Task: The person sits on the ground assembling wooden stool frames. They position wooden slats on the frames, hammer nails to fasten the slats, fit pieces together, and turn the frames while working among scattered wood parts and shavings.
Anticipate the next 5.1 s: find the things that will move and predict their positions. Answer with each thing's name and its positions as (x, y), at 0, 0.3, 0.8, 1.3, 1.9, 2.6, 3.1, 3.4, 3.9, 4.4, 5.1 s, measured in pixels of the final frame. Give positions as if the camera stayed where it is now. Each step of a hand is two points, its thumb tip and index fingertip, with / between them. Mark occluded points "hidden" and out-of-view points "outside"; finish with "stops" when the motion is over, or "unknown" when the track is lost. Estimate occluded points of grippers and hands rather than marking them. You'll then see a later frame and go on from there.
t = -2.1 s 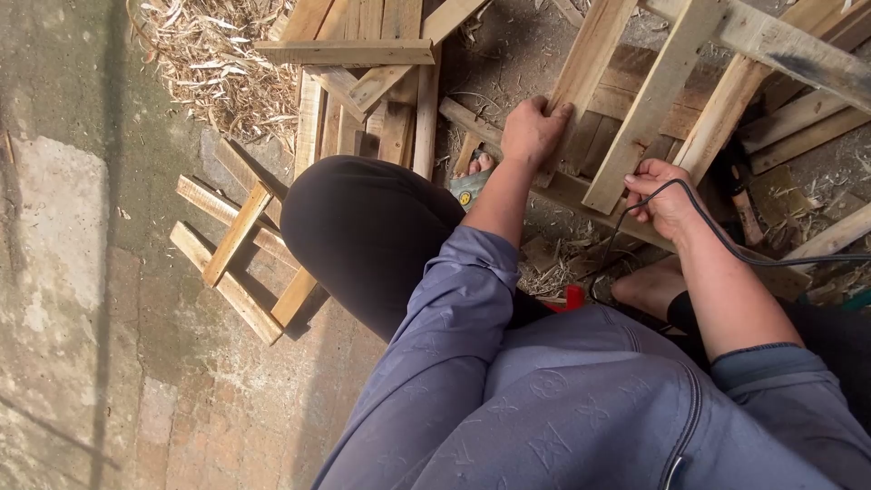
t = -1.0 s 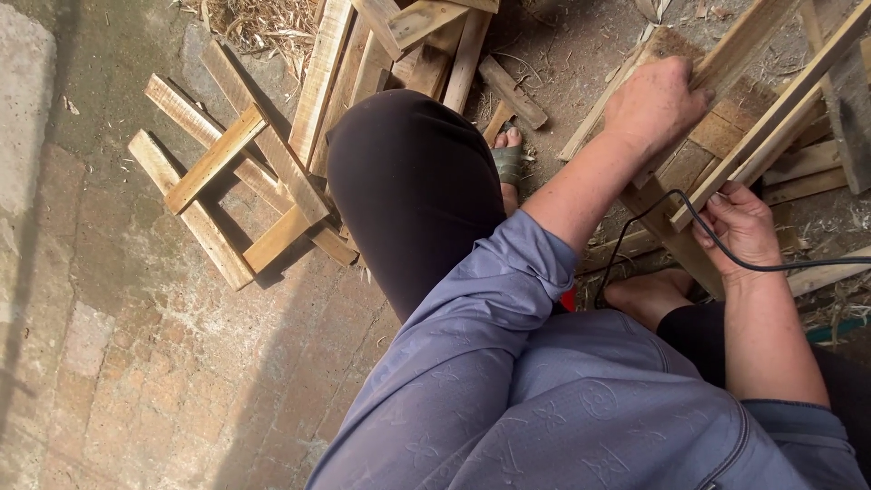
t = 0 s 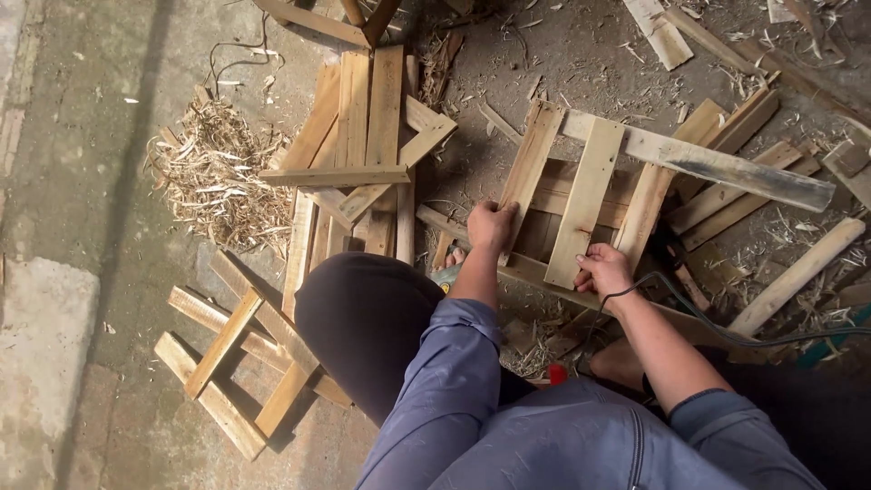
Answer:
slatted wooden frame with two long rails: (599, 204) (597, 208) (600, 211) (600, 210) (601, 215) (599, 218) (602, 210) (607, 208) (606, 191) (605, 187) (613, 197)
left hand: (514, 208)/(501, 212) (514, 209)/(502, 216) (511, 214)/(501, 220) (514, 215)/(503, 221) (535, 208)/(518, 182) (561, 289)/(546, 277) (562, 285)/(549, 276) (557, 282)/(549, 274) (564, 264)/(555, 256) stops
right hand: (580, 257)/(586, 252) (579, 259)/(582, 256) (580, 262)/(585, 260) (581, 261)/(585, 259) (581, 269)/(584, 265) (586, 274)/(594, 266) (573, 278)/(587, 277) (573, 276)/(584, 274) (579, 252)/(591, 251) (579, 255)/(592, 250) (658, 346)/(662, 350)

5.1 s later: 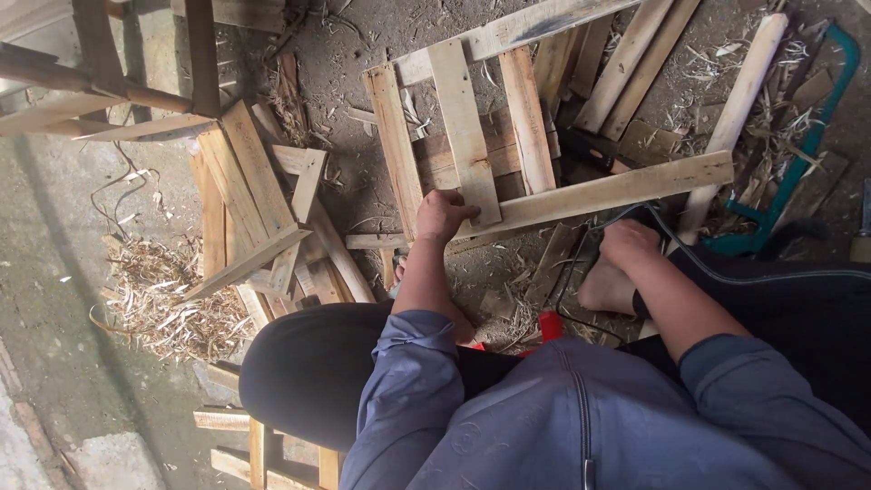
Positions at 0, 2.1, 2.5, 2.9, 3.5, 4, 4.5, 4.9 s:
slatted wooden frame with two long rails: (483, 133) (467, 133) (464, 130) (462, 135) stops
claw hammer with black grip: (607, 159) (657, 168) (494, 261) (479, 278) (506, 268) (488, 282) (493, 261) (496, 261)
left hand: (475, 215)/(465, 212) (464, 214)/(459, 209) (462, 211)/(460, 200) (456, 201)/(453, 192) (455, 201)/(452, 193) (455, 198)/(452, 191) (413, 199)/(389, 204) (418, 199)/(401, 206)
right hand: (609, 241)/(618, 241) (635, 188)/(647, 169) (534, 261)/(532, 247) (518, 278)/(523, 267) (537, 264)/(528, 240) (517, 268)/(518, 255) (524, 259)/(522, 236) (531, 253)/(524, 230)

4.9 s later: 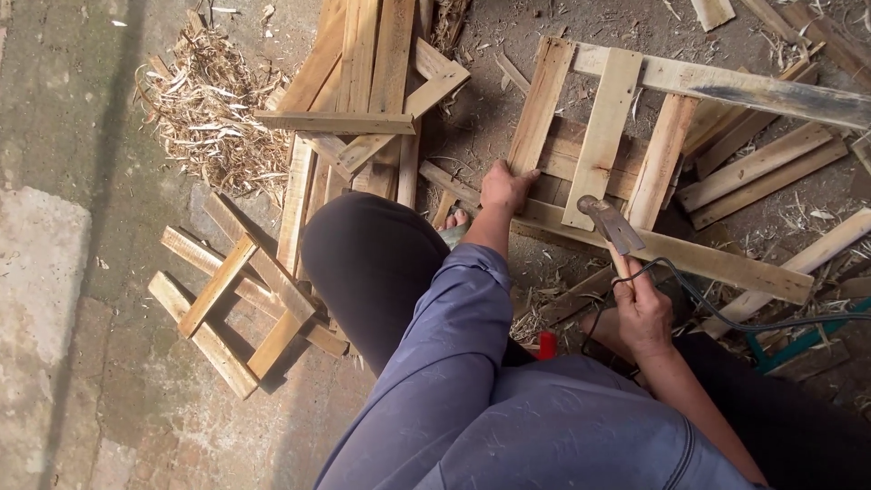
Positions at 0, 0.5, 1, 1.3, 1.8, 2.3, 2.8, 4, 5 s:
slatted wooden frame with two long rails: (615, 144) (613, 144) (611, 145) (618, 146) (619, 139) (627, 166) (628, 164) (629, 184) (611, 177)
claw hammer with black grip: (622, 264) (610, 268) (608, 270) (602, 263) (597, 259) (672, 269) (684, 265) (719, 220) (575, 172)
left hand: (539, 173)/(512, 170) (540, 172)/(513, 171) (540, 173)/(514, 172) (540, 174)/(514, 173) (541, 173)/(514, 170) (546, 168)/(513, 140) (552, 189)/(519, 195) (528, 193)/(517, 215) (527, 215)/(516, 201)
right hand: (617, 282)/(624, 259) (606, 282)/(613, 260) (598, 281)/(605, 261) (599, 279)/(608, 256) (596, 273)/(604, 250) (645, 287)/(655, 283) (659, 275)/(659, 280) (704, 221)/(709, 213) (569, 201)/(585, 185)

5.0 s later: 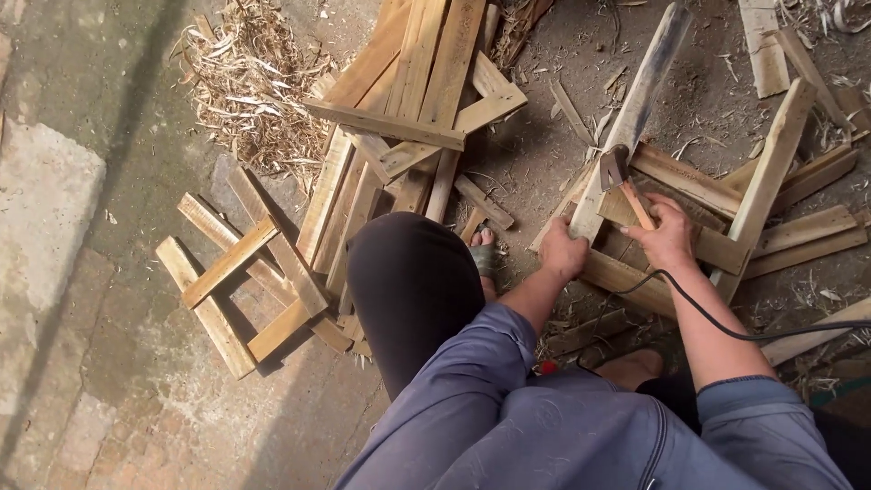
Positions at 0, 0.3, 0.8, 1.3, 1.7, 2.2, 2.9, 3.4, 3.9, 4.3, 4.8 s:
slatted wooden frame with two long rails: (676, 218) (673, 213) (690, 222) (694, 214) (679, 213) (688, 217) (686, 220) (687, 221) (684, 219) (684, 219) (692, 212)
claw hammer with black grip: (637, 206) (632, 202) (660, 217) (765, 307) (748, 305) (764, 312) (810, 316) (697, 272) (648, 237) (646, 225) (672, 222)
left hand: (581, 242)/(570, 224) (581, 240)/(576, 228) (609, 214)/(588, 222) (602, 214)/(588, 224) (585, 219)/(572, 233) (591, 216)/(579, 241) (588, 217)/(569, 239) (592, 212)/(568, 230) (597, 205)/(574, 223) stops
right hand: (625, 234)/(645, 220) (626, 233)/(643, 217) (661, 242)/(670, 230) (749, 305)/(759, 300) (737, 300)/(744, 298) (749, 307)/(756, 305) (796, 311)/(800, 300) (688, 286)/(685, 290) (644, 256)/(647, 242) (644, 242)/(645, 226) (664, 238)/(672, 211)

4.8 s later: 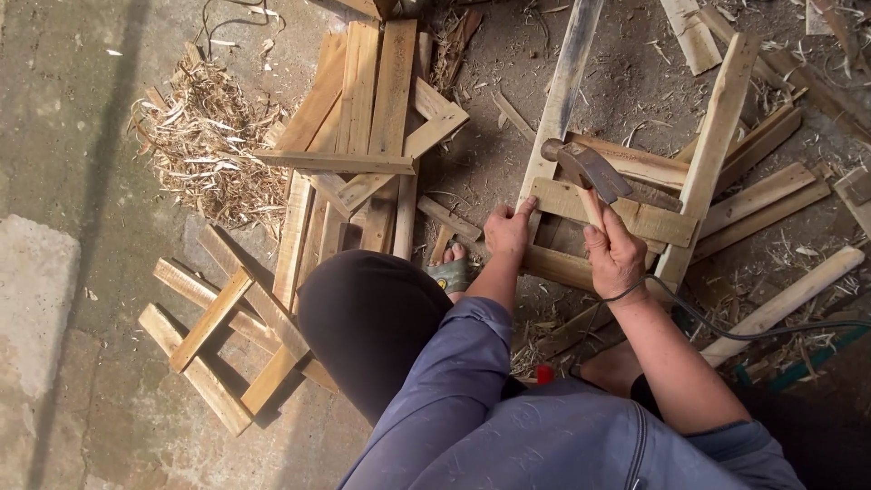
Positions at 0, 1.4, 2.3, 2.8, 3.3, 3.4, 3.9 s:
slatted wooden frame with two long rails: (623, 197) (620, 199) (619, 203) (622, 199) (623, 200) (622, 200) (701, 206)
claw hammer with black grip: (595, 211) (571, 211) (572, 219) (745, 297) outside outside outside
left hand: (534, 204)/(521, 225) (545, 237)/(516, 224) (543, 233)/(517, 222) (549, 228)/(517, 209) (539, 225)/(516, 213) (538, 224)/(514, 216) (601, 205)/(609, 170)
right hand: (590, 227)/(593, 201) (579, 237)/(574, 205) (584, 235)/(586, 204) (727, 298)/(725, 279) outside outside outside

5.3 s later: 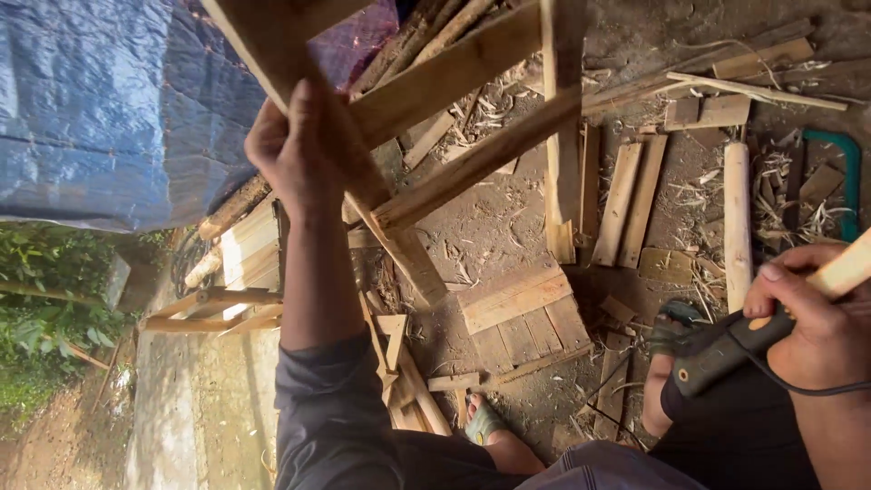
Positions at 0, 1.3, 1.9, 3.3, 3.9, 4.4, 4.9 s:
slatted wooden frame with two long rails: (435, 95) (446, 254) (486, 254) (475, 238) (485, 243) (489, 251) (497, 243)
claw hammer with black grip: (810, 293) (601, 297) (601, 304) (618, 293) (624, 297) (637, 300) (663, 268)
left hand: (309, 97)/(317, 102) (391, 330)/(397, 328) (436, 316)/(434, 305) (449, 337)/(446, 347) (451, 340)/(450, 346) (450, 350)/(450, 353) (444, 359)/(444, 357)
right hand: (775, 275)/(781, 257) (589, 297)/(595, 298) (584, 292)/(586, 286) (607, 275)/(609, 277) (610, 282)/(617, 283) (620, 278)/(625, 277) (645, 263)/(640, 272)

